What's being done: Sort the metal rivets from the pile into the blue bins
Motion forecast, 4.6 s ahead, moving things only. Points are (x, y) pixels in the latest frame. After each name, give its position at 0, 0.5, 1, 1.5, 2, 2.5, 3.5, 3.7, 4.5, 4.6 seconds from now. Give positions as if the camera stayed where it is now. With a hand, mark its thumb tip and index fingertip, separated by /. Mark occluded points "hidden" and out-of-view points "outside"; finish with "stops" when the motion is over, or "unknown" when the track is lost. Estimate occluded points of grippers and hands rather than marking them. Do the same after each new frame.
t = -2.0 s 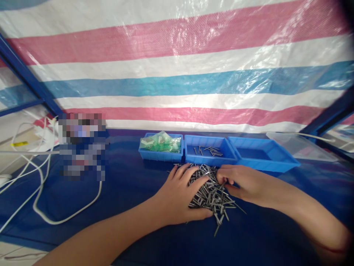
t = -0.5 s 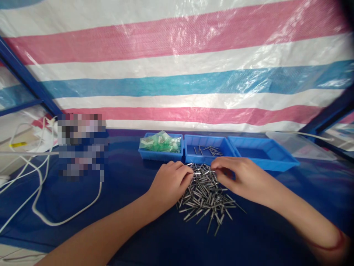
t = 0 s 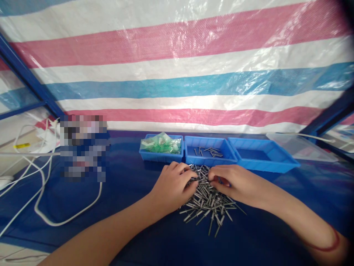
metal rivet: hidden (201, 177) (199, 174) (198, 170) (211, 150) hidden hidden hidden hidden hidden
left hand: (196, 183)/(197, 179) (203, 185)/(205, 184) (202, 182)/(201, 186) (197, 174)/(196, 175) (197, 180)/(199, 177) (191, 175)/(195, 172) (192, 180)/(194, 181) (194, 182)/(196, 182) (193, 174)/(192, 177) (193, 174)/(192, 177)
right hand: (216, 183)/(213, 187) (207, 179)/(203, 179) (204, 180)/(202, 179) (208, 174)/(200, 174) (217, 152)/(218, 151) (207, 185)/(203, 189) (205, 183)/(203, 191) (204, 179)/(202, 186) (202, 170)/(198, 166) (201, 171)/(197, 168)

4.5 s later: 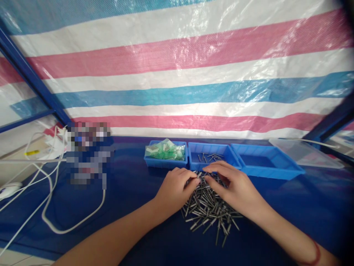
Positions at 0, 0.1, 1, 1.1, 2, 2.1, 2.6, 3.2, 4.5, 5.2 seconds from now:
metal rivet: (200, 174) (200, 175) (207, 162) (211, 155) hidden hidden hidden hidden hidden hidden
metal rivet: hidden hidden hidden hidden hidden hidden hidden (208, 189) (212, 151) hidden
left hand: (198, 182)/(197, 184) (199, 182)/(197, 184) (201, 182)/(199, 176) (204, 186)/(202, 180) (197, 185)/(201, 184) (198, 186)/(201, 185) (200, 189)/(203, 189) (206, 193)/(206, 194) (198, 178)/(197, 174) (203, 179)/(206, 183)
right hand: (207, 177)/(203, 173) (206, 178)/(202, 175) (215, 170)/(210, 167) (217, 163)/(214, 161) (210, 203)/(218, 206) (211, 203)/(218, 206) (213, 200)/(219, 205) (212, 190)/(213, 197) (216, 161)/(212, 159) (209, 195)/(212, 199)

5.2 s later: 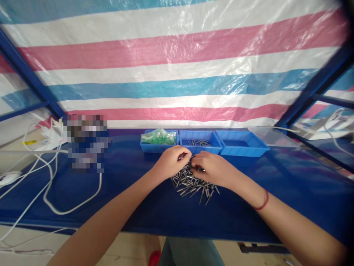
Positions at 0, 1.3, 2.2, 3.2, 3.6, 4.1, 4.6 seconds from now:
metal rivet: hidden (193, 153) (199, 142) hidden hidden hidden hidden
left hand: (190, 155)/(192, 158) (195, 158)/(195, 161) (194, 158)/(196, 152) (193, 165)/(192, 169) (191, 163)/(190, 166) (195, 162)/(194, 158) (190, 154)/(191, 156)
right hand: (195, 168)/(197, 172) (196, 152)/(195, 154) (203, 143)/(204, 143) (199, 171)/(198, 175) (197, 168)/(197, 173) (196, 158)/(195, 162) (197, 158)/(198, 164)

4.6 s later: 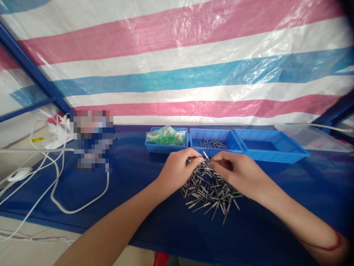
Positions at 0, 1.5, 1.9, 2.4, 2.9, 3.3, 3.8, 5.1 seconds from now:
metal rivet: (206, 156) (214, 139) hidden hidden hidden hidden hidden hidden
left hand: (202, 159)/(203, 162) (210, 167)/(210, 159) (234, 219)/(223, 171) (233, 209)/(214, 162) (209, 165)/(208, 161) (203, 158)/(203, 154) (205, 158)/(205, 162) (222, 195)/(215, 169)
right hand: (211, 165)/(211, 171) (221, 139)/(224, 138) (237, 177)/(233, 181) (219, 179)/(217, 184) (210, 156)/(211, 158) (205, 160)/(202, 164) (213, 161)/(214, 163) (240, 175)/(244, 176)

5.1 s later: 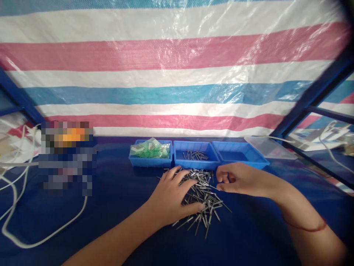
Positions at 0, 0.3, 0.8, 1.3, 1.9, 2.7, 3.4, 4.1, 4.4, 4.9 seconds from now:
metal rivet: hidden hidden (194, 181) (190, 179) (191, 158) hidden hidden hidden hidden hidden
left hand: (204, 210)/(197, 183) (203, 209)/(197, 184) (194, 187)/(197, 187) (192, 186)/(190, 186) (188, 178)/(186, 169) (183, 180)/(184, 179) (180, 181)/(184, 180) (183, 182)/(186, 182) stops
right hand: (219, 188)/(222, 188) (215, 190)/(219, 194) (196, 183)/(196, 187) (193, 180)/(192, 182) (198, 163)/(196, 163) (200, 188)/(201, 190) (208, 192)/(205, 196) (202, 190)/(205, 196) (204, 189)/(204, 194) (201, 187)/(203, 194)

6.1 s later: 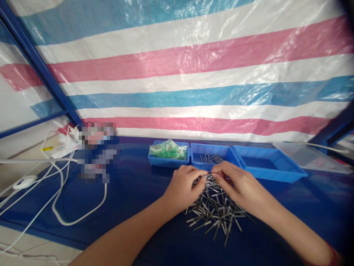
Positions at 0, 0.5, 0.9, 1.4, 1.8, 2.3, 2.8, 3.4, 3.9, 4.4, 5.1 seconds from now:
metal rivet: (209, 174) (208, 175) (211, 176) (210, 176) (210, 174) (213, 157) hidden hidden hidden hidden hidden
metal rivet: hidden hidden hidden hidden hidden hidden hidden hidden (211, 176) (207, 175) (211, 157)
left hand: (204, 179)/(209, 176) (206, 179)/(208, 184) (211, 184)/(211, 185) (211, 183)/(210, 186) (209, 179)/(207, 179) (208, 187)/(209, 183) (204, 185)/(210, 185) (208, 190)/(212, 191) (213, 188)/(212, 189) (212, 187)/(210, 190) (208, 180)/(207, 168)
right hand: (216, 175)/(213, 178) (217, 178)/(212, 180) (218, 178)/(215, 181) (215, 183)/(212, 183) (218, 180)/(212, 177) (220, 160)/(219, 157) (228, 190)/(231, 199) (218, 186)/(220, 192) (213, 179)/(214, 185) (211, 180)/(217, 187) (217, 163)/(215, 163)

